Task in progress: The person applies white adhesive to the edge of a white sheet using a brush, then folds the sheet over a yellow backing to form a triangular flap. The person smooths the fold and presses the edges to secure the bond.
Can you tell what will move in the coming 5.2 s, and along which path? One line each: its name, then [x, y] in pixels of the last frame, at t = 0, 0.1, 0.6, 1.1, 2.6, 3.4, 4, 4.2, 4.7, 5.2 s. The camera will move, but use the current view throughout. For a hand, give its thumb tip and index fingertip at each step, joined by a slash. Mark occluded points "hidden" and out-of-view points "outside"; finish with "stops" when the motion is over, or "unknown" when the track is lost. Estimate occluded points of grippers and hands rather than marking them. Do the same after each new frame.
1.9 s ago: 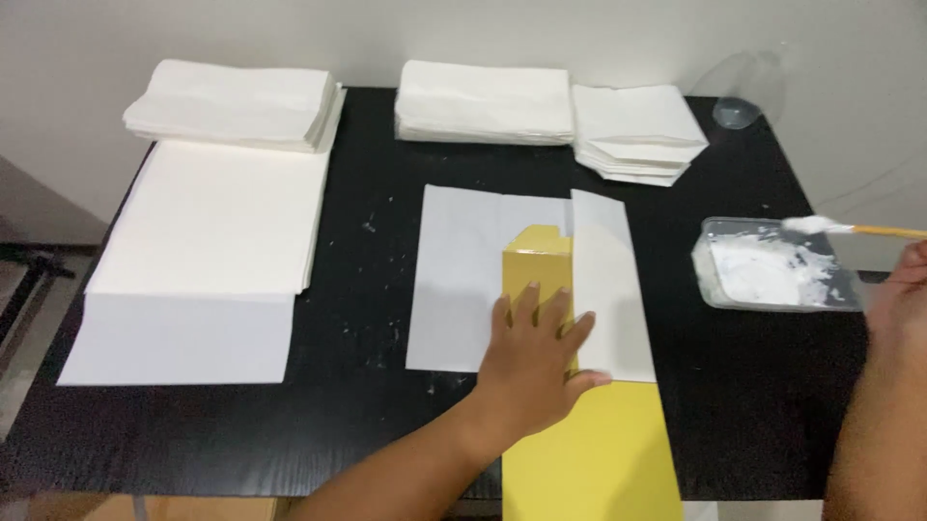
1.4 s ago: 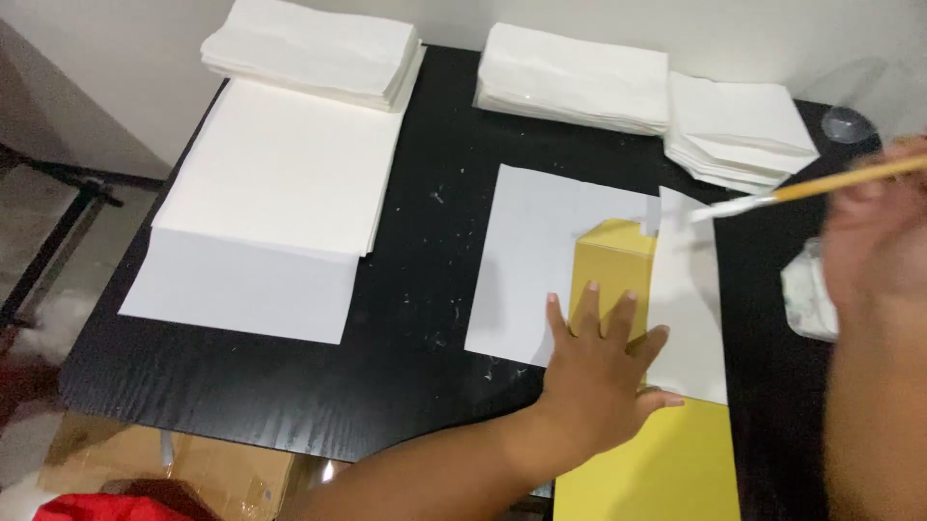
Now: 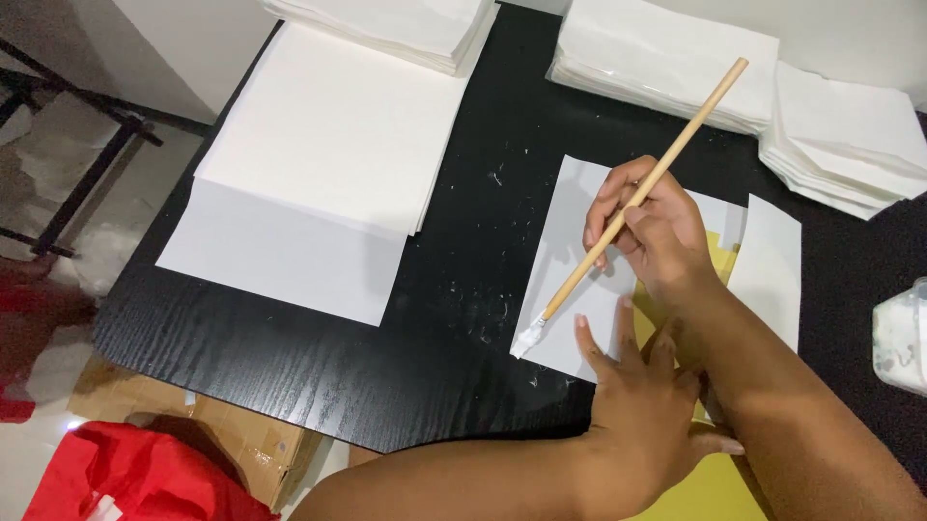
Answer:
wooden-handled glue brush: [630, 207] [630, 207] [649, 196] [644, 201] [674, 180] [661, 189] [683, 181] [667, 184] [672, 180] [697, 171]
left hand: [746, 441]/[700, 356] [744, 442]/[698, 353] [740, 442]/[701, 353] [737, 441]/[695, 360] [735, 438]/[697, 360] [734, 435]/[681, 344] [726, 436]/[685, 336] [727, 435]/[680, 335] [722, 432]/[683, 337] [722, 429]/[682, 343]
right hand: [623, 204]/[606, 201] [623, 206]/[606, 202] [643, 186]/[629, 186] [636, 196]/[620, 193] [649, 178]/[648, 174] [640, 182]/[641, 177] [657, 177]/[658, 170] [643, 180]/[644, 176] [646, 179]/[647, 174] [666, 172]/[667, 166]

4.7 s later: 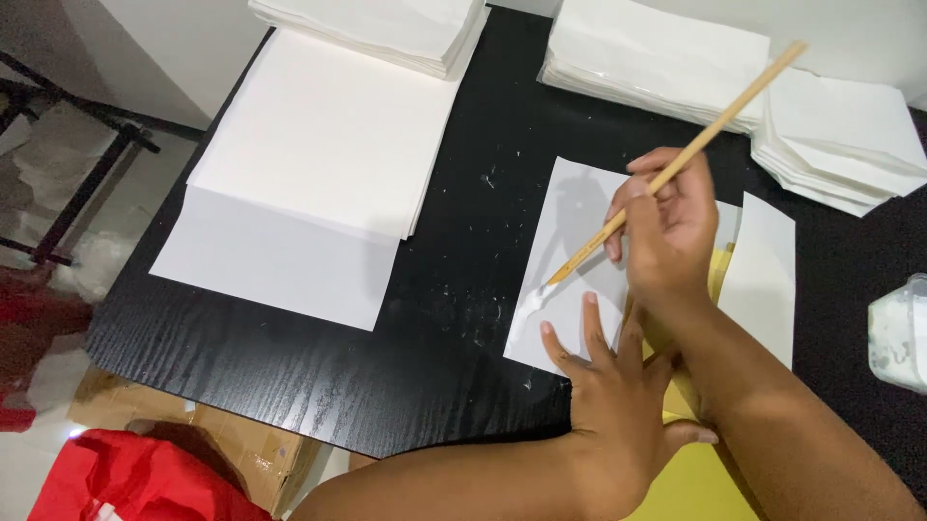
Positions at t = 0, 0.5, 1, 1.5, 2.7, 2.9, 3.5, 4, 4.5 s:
wooden-handled glue brush: [659, 181] [683, 171] [701, 167] [672, 183] [694, 178] [722, 172] [677, 157] [708, 150] [726, 151]
right hand: [634, 180]/[635, 175] [652, 173]/[654, 167] [666, 168]/[667, 160] [653, 179]/[642, 169] [676, 172]/[669, 163] [691, 167]/[689, 155] [649, 152]/[662, 155] [671, 144]/[686, 152] [682, 147]/[699, 155]

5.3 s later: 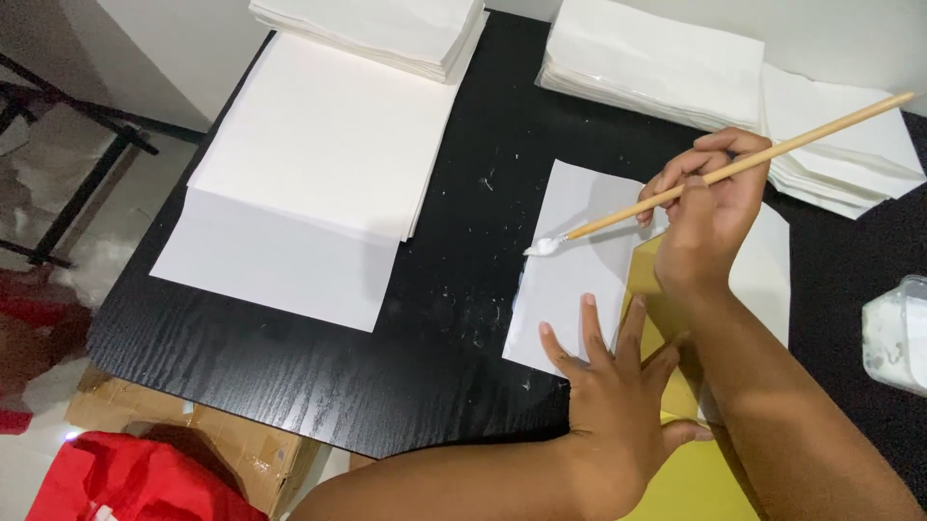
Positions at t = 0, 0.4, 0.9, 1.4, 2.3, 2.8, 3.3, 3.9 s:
wooden-handled glue brush: [716, 175] [702, 176] [714, 171] [702, 155] [720, 148] [730, 150] [736, 153] [740, 158]
right hand: [693, 166]/[704, 154] [682, 167]/[685, 159] [699, 158]/[694, 158] [689, 138]/[686, 141] [701, 134]/[698, 136] [705, 136]/[708, 142] [705, 141]/[713, 140] [704, 141]/[721, 133]

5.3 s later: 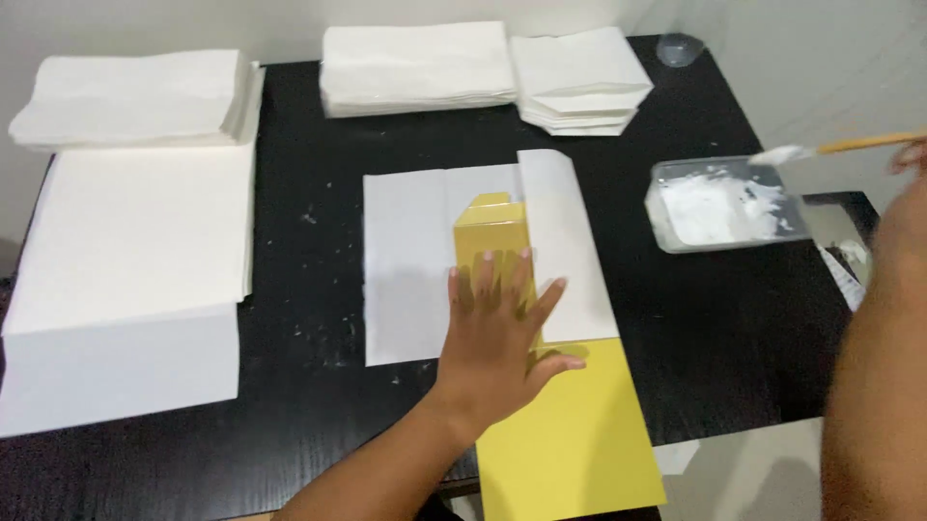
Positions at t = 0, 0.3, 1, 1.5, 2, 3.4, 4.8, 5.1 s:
wooden-handled glue brush: [884, 140] [873, 166] [846, 182] [701, 108] [402, 85] [398, 100] [428, 69] [412, 85]
left hand: [579, 362]/[560, 281] [578, 344]/[552, 294] [565, 322]/[546, 293] [568, 333]/[544, 274] [549, 328]/[530, 283] [549, 326]/[535, 282] stops
right hand: [926, 149]/[904, 164] [890, 147]/[890, 139] [916, 174]/[877, 168] [775, 62]/[760, 70] [386, 79]/[378, 69] [375, 109]/[369, 101] [398, 85]/[396, 71] [389, 80]/[401, 80]

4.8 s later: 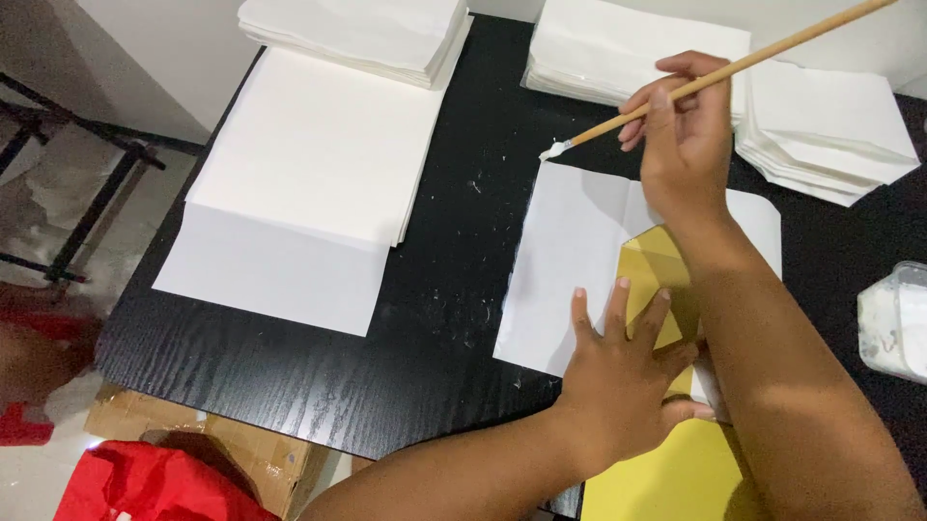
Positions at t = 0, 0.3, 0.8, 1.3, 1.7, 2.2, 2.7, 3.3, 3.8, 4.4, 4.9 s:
wooden-handled glue brush: [710, 78] [669, 89] [679, 88] [700, 83] [723, 78] [678, 87] [674, 91] [619, 118] [689, 82] [570, 143] [621, 111]
right hand: [663, 86]/[665, 69] [648, 76]/[656, 79] [656, 78]/[665, 87] [669, 79]/[679, 88] [674, 79]/[688, 85] [638, 89]/[653, 96] [638, 90]/[651, 102] [581, 136]/[597, 141] [646, 85]/[655, 94] [537, 190]/[546, 181] [591, 116]/[605, 119]

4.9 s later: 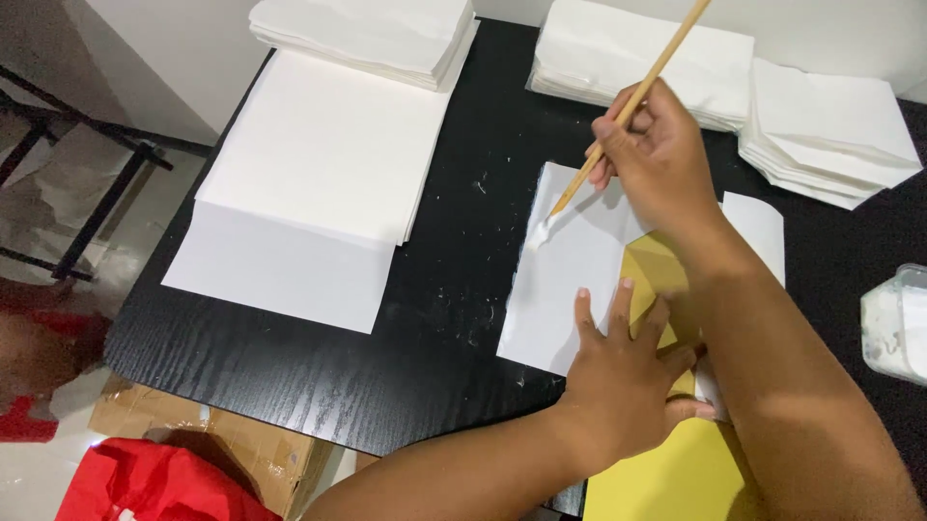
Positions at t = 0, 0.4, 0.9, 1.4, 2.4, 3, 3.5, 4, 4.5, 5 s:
wooden-handled glue brush: [627, 111] [680, 82] [875, 44] outside outside stops
white paper sheet: [611, 275] [611, 275] [611, 275] [611, 275] [611, 275] [611, 275] [610, 276] [611, 276] [630, 283] [640, 280]
left hand: [715, 404]/[695, 353] [714, 403]/[702, 342] [715, 409]/[704, 339] [715, 419]/[707, 344] [727, 414]/[705, 341] [721, 393]/[694, 334] [627, 196]/[611, 161] [630, 155]/[595, 137] [602, 274]/[542, 222] [641, 402]/[595, 327]
right hand: [596, 118]/[610, 121] [638, 87]/[653, 92] outside outside outside [691, 275]/[701, 230] [698, 277]/[707, 232] [695, 278]/[704, 232] [694, 277]/[708, 230] [720, 276]/[721, 227]

